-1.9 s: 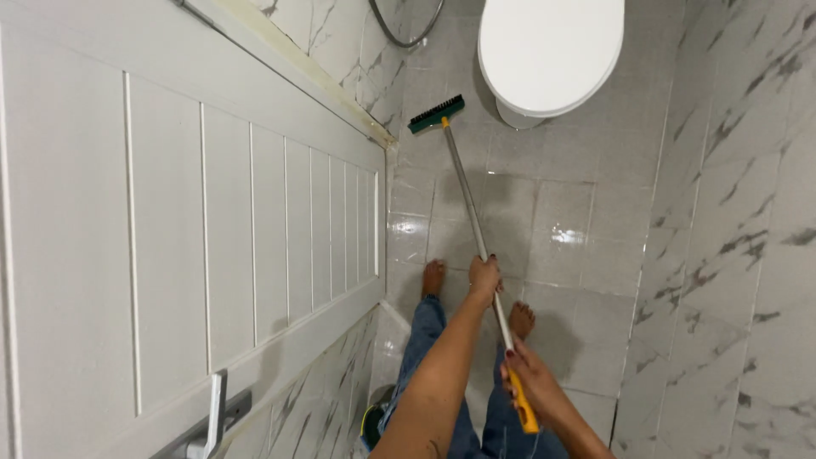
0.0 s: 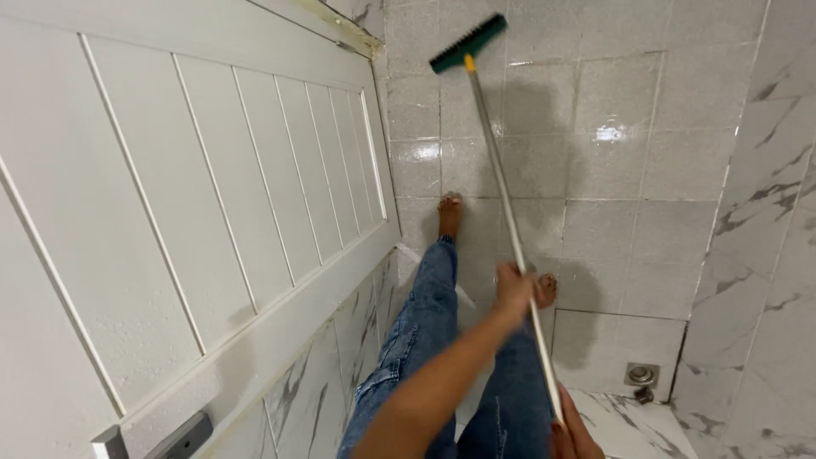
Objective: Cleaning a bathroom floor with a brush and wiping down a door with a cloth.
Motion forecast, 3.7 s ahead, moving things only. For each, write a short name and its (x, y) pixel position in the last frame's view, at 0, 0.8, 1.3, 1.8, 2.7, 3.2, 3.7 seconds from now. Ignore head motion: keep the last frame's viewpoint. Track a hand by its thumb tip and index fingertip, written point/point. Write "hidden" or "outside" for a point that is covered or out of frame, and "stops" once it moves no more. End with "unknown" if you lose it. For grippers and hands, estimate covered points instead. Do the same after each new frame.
long-handled green floor brush with yellow grip: (513, 229) (626, 320) (597, 215) (673, 168) outside (757, 72) outside
left hand: (533, 274)/(529, 276) (651, 390)/(640, 398) (594, 219)/(588, 233) (663, 181)/(654, 195) outside (751, 91)/(765, 114) outside

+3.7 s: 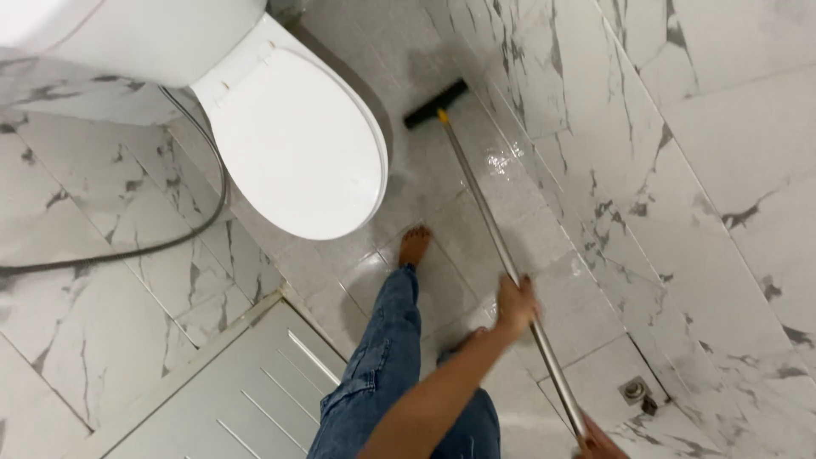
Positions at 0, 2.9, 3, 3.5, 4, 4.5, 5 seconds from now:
long-handled green floor brush with yellow grip: (507, 264) outside outside outside outside outside outside
white panelled door with silver lever handle: (242, 402) (242, 402) (242, 402) outside outside outside outside
left hand: (527, 274)/(520, 282) outside outside outside outside outside outside

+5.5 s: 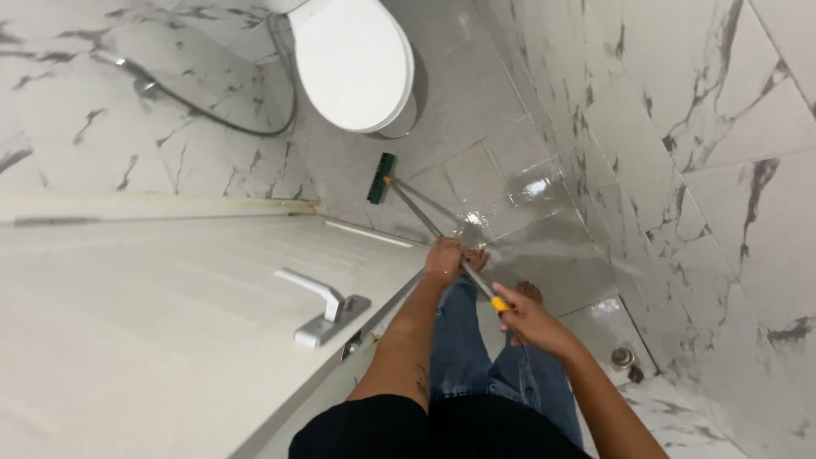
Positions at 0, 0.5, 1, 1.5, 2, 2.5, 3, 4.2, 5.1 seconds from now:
long-handled green floor brush with yellow grip: (437, 235) (518, 254) (661, 400) (585, 264) (667, 451) outside outside outside (506, 380)
left hand: (462, 259)/(465, 255) (524, 275)/(530, 274) (663, 443)/(663, 438) (575, 291)/(587, 293) outside outside outside outside (556, 433)/(563, 433)
right hand: (499, 314)/(495, 284) (583, 316)/(578, 321) outside (635, 369)/(629, 369) outside outside outside (545, 443)/(549, 445) (502, 348)/(506, 349)

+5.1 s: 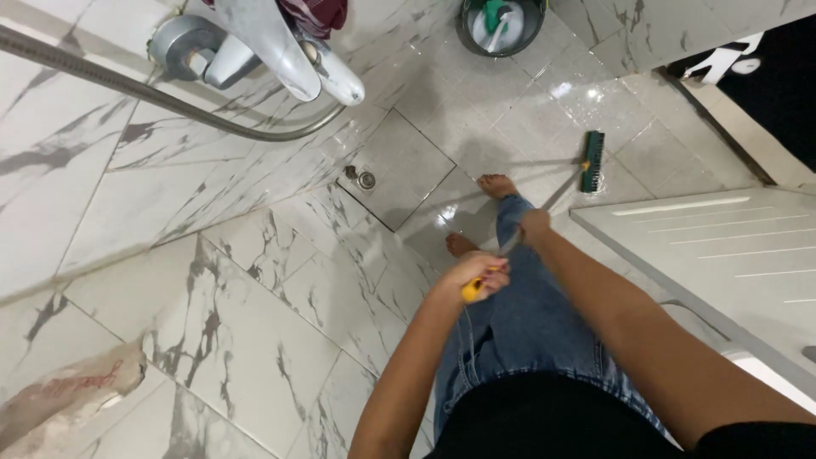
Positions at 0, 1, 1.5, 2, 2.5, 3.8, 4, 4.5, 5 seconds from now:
long-handled green floor brush with yellow grip: (533, 224) (495, 210) (404, 260) (445, 205) (392, 278) (498, 272) (521, 227) (439, 267) (593, 187)
left hand: (505, 260)/(501, 267) (471, 280)/(477, 279) (389, 328)/(396, 325) (424, 280)/(429, 278) (403, 329)/(413, 324) (517, 316)/(517, 319) (511, 283)/(517, 290) (453, 308)/(457, 313) (567, 214)/(564, 223)
right hand: (520, 209)/(516, 211) (487, 215)/(484, 216) (411, 257)/(414, 257) (436, 214)/(437, 215) (407, 279)/(402, 276) (496, 247)/(496, 257) (513, 227)/(511, 231) (435, 255)/(435, 263) (568, 213)/(567, 212)

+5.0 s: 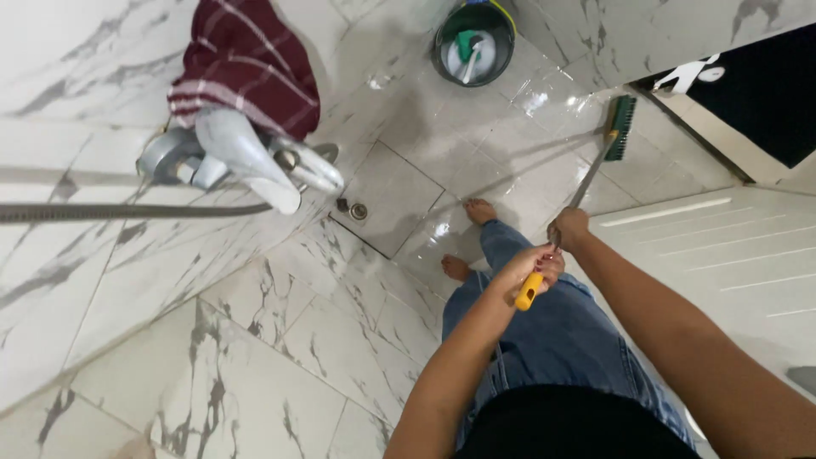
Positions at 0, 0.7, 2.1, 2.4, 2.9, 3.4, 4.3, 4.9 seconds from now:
long-handled green floor brush with yellow grip: (574, 210) (393, 270) (372, 293) (430, 315) (521, 220) (444, 276) (453, 256) (366, 247)
left hand: (550, 243)/(548, 251) (376, 335)/(381, 335) (369, 346)/(372, 347) (436, 356)/(438, 363) (497, 276)/(499, 282) (456, 323)/(455, 328) (413, 309)/(412, 314) (382, 292)/(379, 300)
right hand: (554, 233)/(554, 232) (394, 278)/(400, 281) (378, 295)/(384, 302) (428, 301)/(428, 301) (505, 233)/(501, 236) (436, 263)/(436, 270) (434, 277)/(438, 276) (364, 245)/(361, 251)

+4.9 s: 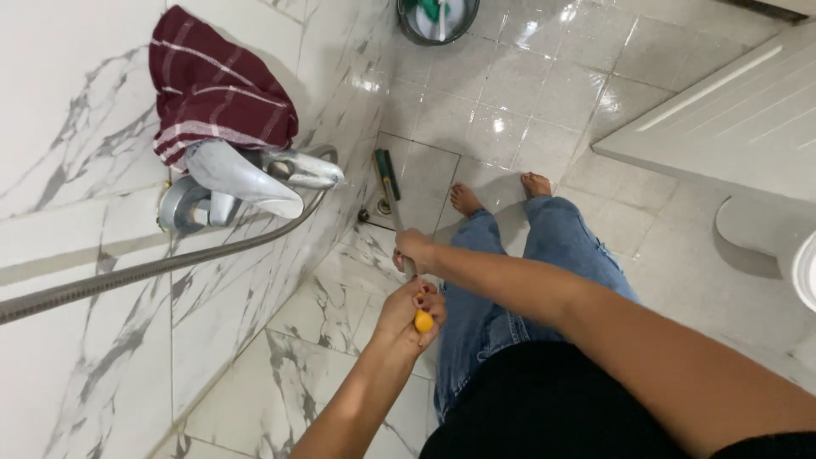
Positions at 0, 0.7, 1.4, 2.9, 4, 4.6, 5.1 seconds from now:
long-handled green floor brush with yellow grip: (403, 242) (632, 192) (800, 134) (685, 205) (620, 307) (498, 356) (450, 319)
left hand: (428, 279)/(427, 287) (617, 242)/(622, 242) (735, 167)/(781, 125) (611, 207)/(604, 203) (559, 265)/(555, 268) (465, 311)/(464, 315) (420, 275)/(418, 277)
right hand: (403, 241)/(402, 248) (627, 207)/(618, 203) outside (712, 268)/(682, 273) (599, 344)/(594, 338) (497, 417)/(485, 393) (417, 345)/(419, 348)

